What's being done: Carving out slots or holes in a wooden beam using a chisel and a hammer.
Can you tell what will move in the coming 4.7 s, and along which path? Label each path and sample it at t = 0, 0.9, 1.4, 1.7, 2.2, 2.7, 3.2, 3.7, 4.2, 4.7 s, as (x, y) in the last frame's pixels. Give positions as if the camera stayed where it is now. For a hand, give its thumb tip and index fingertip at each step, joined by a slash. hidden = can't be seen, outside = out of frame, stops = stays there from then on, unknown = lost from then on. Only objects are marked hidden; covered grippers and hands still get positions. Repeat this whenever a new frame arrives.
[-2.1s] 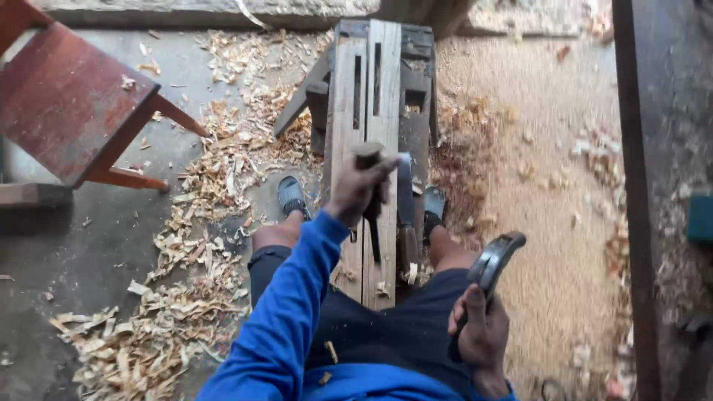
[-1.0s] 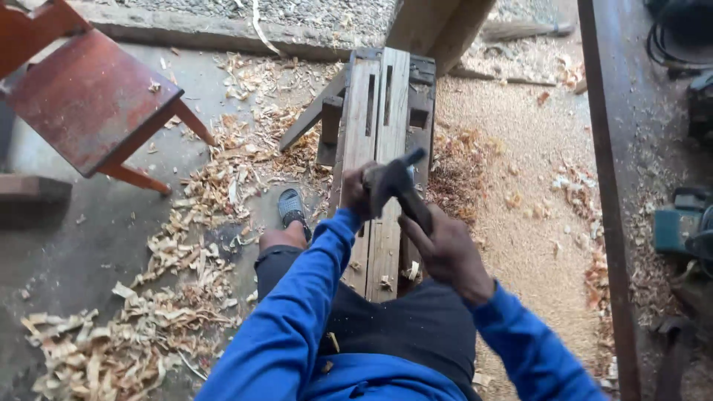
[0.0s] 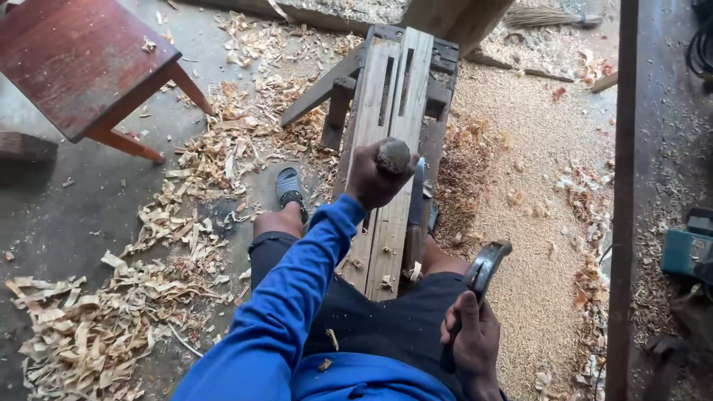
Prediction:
claw hammer: (472, 292) (412, 198) (429, 223) (455, 272) (475, 299) (476, 319) (458, 316) (456, 311) (455, 267) (484, 259)
narrow chisel with wooden handle: (382, 178) (372, 195) (373, 210) (383, 182) (376, 152) (360, 172) (389, 197) (390, 196) (394, 144) (502, 105)
left hand: (419, 158)/(406, 161) (407, 180)/(398, 169) (404, 203)/(394, 197) (410, 167)/(401, 169) (399, 125)/(388, 140) (386, 153)/(373, 161) (421, 189)/(405, 189) (419, 185)/(403, 190) (422, 133)/(411, 126) (521, 120)/(514, 99)
right hand: (473, 295)/(455, 310) (410, 219)/(428, 213) (416, 247)/(427, 241) (450, 278)/(443, 283) (471, 312)/(454, 323) (479, 321)/(460, 336) (457, 324)/(442, 338) (455, 320)/(442, 335) (457, 274)/(440, 290) (485, 260)/(463, 272)

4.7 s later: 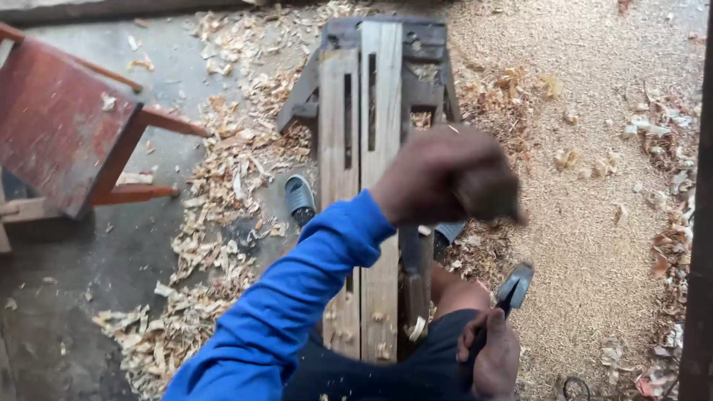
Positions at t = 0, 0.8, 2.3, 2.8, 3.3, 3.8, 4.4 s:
claw hammer: (501, 309) (518, 314) (514, 342) (473, 352) (491, 357) (496, 369) (485, 359)
narrow chisel with wooden handle: (474, 192) (423, 146) stops
wide chisel with wooden handle: (413, 267) (437, 234) (390, 270) (339, 224) (366, 316) (332, 315) (355, 303)
left hand: (509, 196)/(495, 166) (457, 281)/(460, 279) (418, 254)/(414, 243) (350, 191)/(340, 192) (399, 287)/(386, 262) (386, 278)/(369, 246) (408, 264)/(396, 250)
right hand: (501, 313)/(477, 323) (522, 316)/(495, 325) (497, 377)/(499, 344) (461, 383)/(456, 381) (489, 369)/(475, 376) (501, 376)/(473, 381) (493, 387)/(468, 372)

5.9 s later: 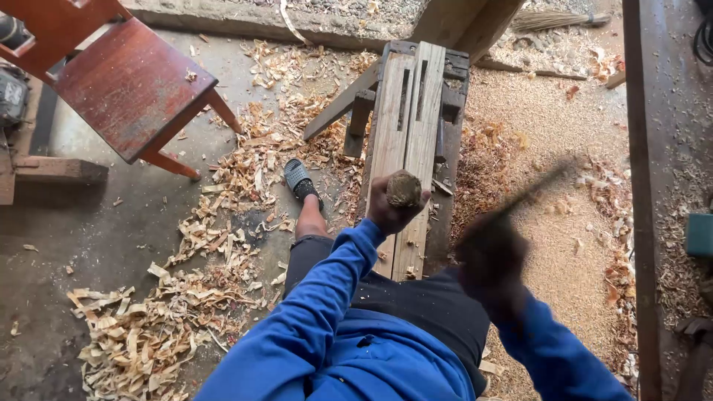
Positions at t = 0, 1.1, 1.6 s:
claw hammer: (501, 217) (491, 248) (562, 227)
wide chisel with wooden handle: (398, 202) (392, 226) (387, 217)
left hand: (428, 197)/(416, 196) (420, 223)/(412, 219) (413, 211)/(402, 205)
right hand: (455, 243)/(469, 224) (482, 275)/(474, 284) (534, 257)/(524, 259)

